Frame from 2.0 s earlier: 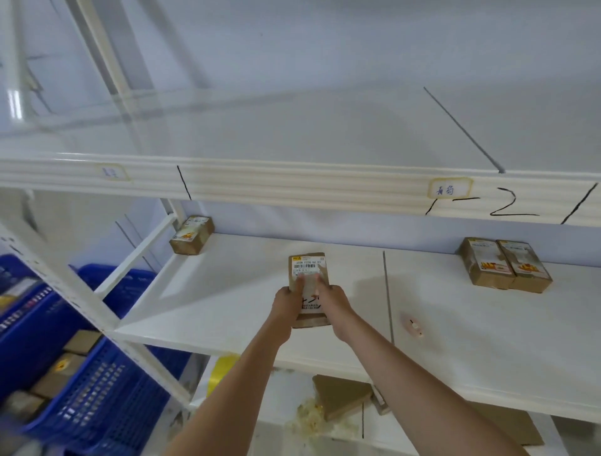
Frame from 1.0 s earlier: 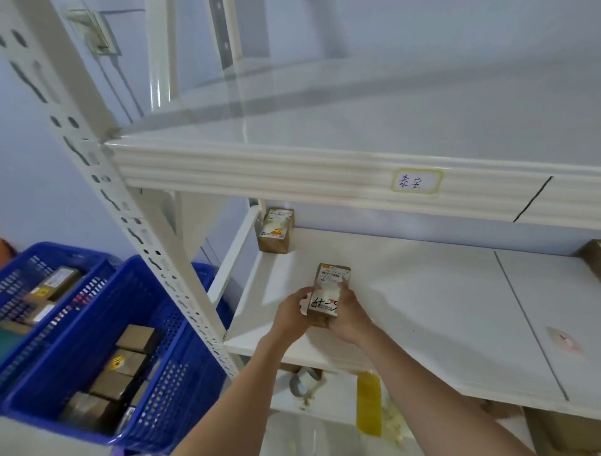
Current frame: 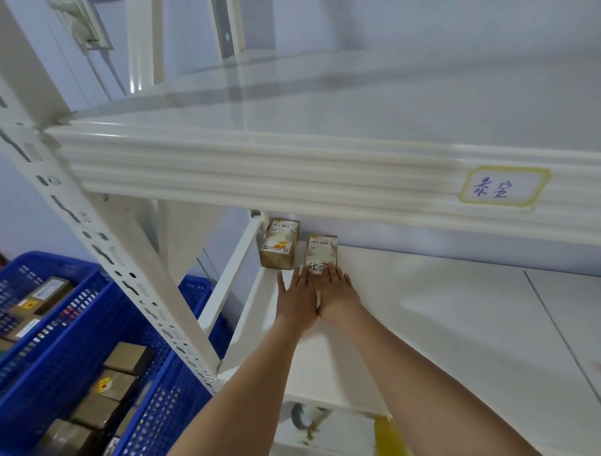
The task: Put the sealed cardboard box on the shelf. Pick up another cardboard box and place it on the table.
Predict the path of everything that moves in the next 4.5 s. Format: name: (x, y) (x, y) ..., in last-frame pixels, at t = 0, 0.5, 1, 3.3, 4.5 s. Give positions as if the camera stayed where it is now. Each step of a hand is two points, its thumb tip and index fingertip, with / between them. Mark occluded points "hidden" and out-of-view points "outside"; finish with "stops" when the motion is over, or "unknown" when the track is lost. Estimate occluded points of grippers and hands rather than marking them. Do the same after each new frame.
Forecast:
small cardboard box with handwritten label: (321, 257) (307, 244) (306, 244) hidden hidden
left hand: (313, 295)/(309, 265) (300, 273)/(296, 247) (321, 282)/(317, 249) outside outside
right hand: (319, 300)/(328, 262) (314, 279)/(315, 247) (341, 281)/(349, 245) outside outside

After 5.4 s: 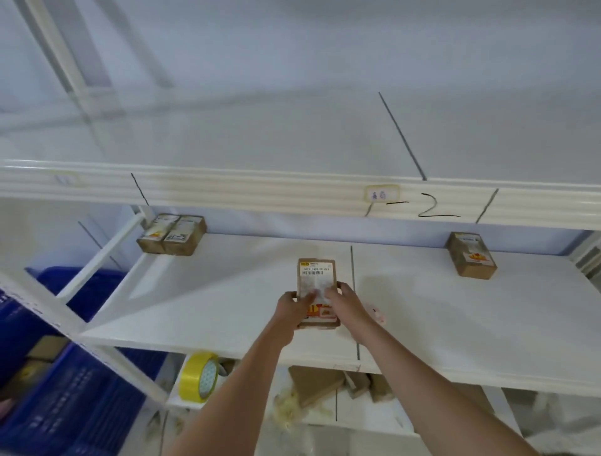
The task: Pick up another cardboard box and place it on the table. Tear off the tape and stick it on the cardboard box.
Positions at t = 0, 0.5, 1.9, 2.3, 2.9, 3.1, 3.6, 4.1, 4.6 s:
brown cardboard box with orange label and white patch: (317, 292) (293, 276) (317, 302) (314, 299) stops
small pink cutter: (377, 315) (377, 315) (377, 315) (377, 315) (361, 309) (355, 307) (274, 291) (228, 324) (221, 327)
left hand: (315, 291)/(306, 296) (299, 268)/(282, 272) (309, 303)/(302, 289) (300, 289)/(295, 290) (246, 301)/(250, 300) (238, 305)/(245, 303) (187, 326)/(180, 339) (200, 363)/(195, 368) (200, 350)/(196, 365)
right hand: (326, 288)/(325, 285) (308, 278)/(313, 263) (325, 299)/(328, 294) (337, 286)/(348, 287) (367, 324)/(369, 319) (360, 313)/(364, 313) (277, 288)/(276, 291) (229, 318)/(230, 332) (223, 327)/(220, 337)

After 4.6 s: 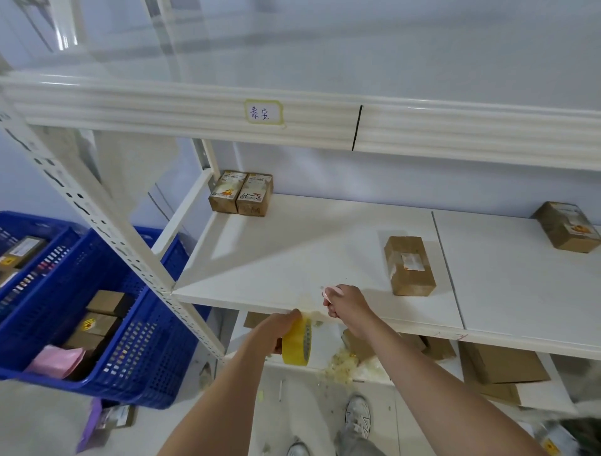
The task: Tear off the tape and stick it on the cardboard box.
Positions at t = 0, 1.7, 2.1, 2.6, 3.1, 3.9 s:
yellow tape roll: (297, 340) (291, 352) (292, 354) (291, 357) (291, 358) (285, 380)
small pink cutter: (332, 291) (320, 302) (320, 301) (320, 303) (319, 301) (312, 311)
left hand: (301, 313)/(296, 327) (300, 322)/(295, 331) (303, 332)/(301, 331) (302, 336)/(304, 343) (302, 338)/(304, 340) (295, 355)/(294, 362)
right hand: (327, 291)/(324, 302) (319, 300)/(316, 312) (316, 299)/(315, 310) (316, 300)/(315, 309) (316, 297)/(312, 308) (310, 306)/(308, 319)

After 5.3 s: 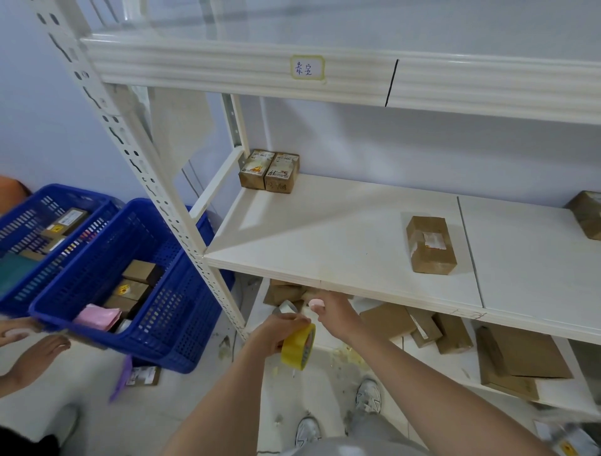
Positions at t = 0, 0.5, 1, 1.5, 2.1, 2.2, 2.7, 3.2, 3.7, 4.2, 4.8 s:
yellow tape roll: (298, 346) (287, 348) (293, 350) (294, 352) (281, 355) (282, 336) (303, 267) (376, 245) (395, 238) (373, 241) (304, 246)
small pink cutter: (316, 304) (309, 305) (308, 309) (305, 313) (322, 318) (325, 311) (406, 260) (497, 276) (514, 285) (511, 292) (511, 292)
left hand: (311, 319)/(306, 320) (301, 314)/(289, 317) (304, 321)/(286, 323) (305, 320)/(286, 323) (289, 325)/(269, 330) (288, 308)/(277, 315) (307, 242)/(307, 243) (375, 221)/(381, 221) (392, 211)/(396, 214) (372, 213)/(379, 216) (311, 231)/(312, 221)
right hand: (312, 304)/(310, 303) (305, 304)/(305, 309) (305, 310)/(311, 315) (304, 315)/(312, 320) (320, 319)/(323, 329) (321, 312)/(323, 320) (401, 261)/(401, 256) (497, 278)/(495, 276) (516, 284)/(527, 295) (379, 217)/(380, 219) (322, 221)/(315, 225)

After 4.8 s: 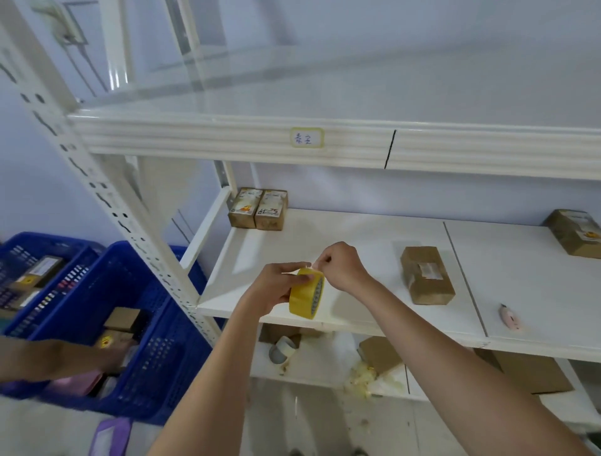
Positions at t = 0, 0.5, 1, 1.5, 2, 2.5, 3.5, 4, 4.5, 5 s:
yellow tape roll: (306, 293) (268, 320) (266, 316) (271, 352) (279, 357) (278, 351) (284, 337) stops
left hand: (311, 277)/(311, 266) (282, 298)/(278, 293) (269, 297)/(273, 287) (281, 323)/(269, 323) (282, 325)/(267, 330) (284, 325)/(269, 331) (314, 336)/(316, 339) (319, 342)/(319, 336) (322, 333)/(323, 342) (325, 356)/(324, 353)
right hand: (321, 265)/(315, 269) (288, 287)/(284, 291) (278, 281)/(281, 286) (285, 304)/(283, 306) (293, 308)/(292, 308) (302, 303)/(297, 298) (333, 342)/(334, 339) (334, 341)/(330, 334) (326, 339)/(328, 337) (332, 356)/(330, 356)

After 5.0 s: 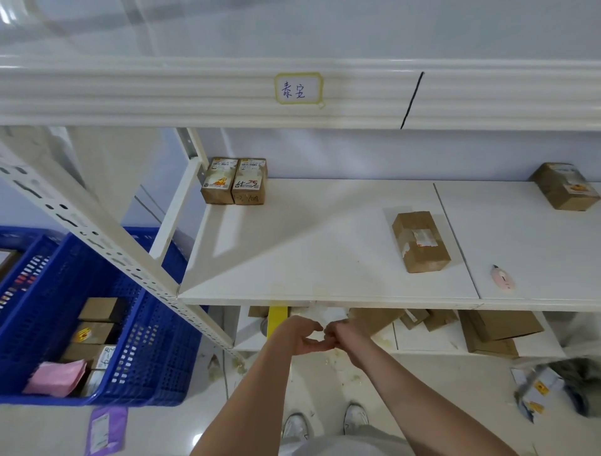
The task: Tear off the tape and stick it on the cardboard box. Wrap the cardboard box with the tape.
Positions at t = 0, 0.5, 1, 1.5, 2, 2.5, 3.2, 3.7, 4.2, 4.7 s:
strip of clear tape: hidden (327, 323) (328, 314) (352, 281) (403, 247) (434, 235) (427, 225) (426, 231) (430, 218) (428, 222)
left hand: (321, 336)/(320, 331) (322, 305)/(322, 316) (325, 307)/(323, 308) (346, 271)/(346, 273) (387, 242)/(382, 243) (411, 230)/(405, 237) (405, 231)/(398, 234) (410, 237)/(398, 240) (411, 218)/(408, 219) (414, 218)/(410, 220)
right hand: (328, 334)/(326, 334) (330, 334)/(336, 323) (332, 323)/(340, 319) (361, 291)/(365, 290) (429, 263)/(424, 254) (462, 246)/(457, 242) (455, 227)/(455, 227) (453, 230)/(454, 226) (447, 216)/(448, 213) (444, 215)/(443, 216)

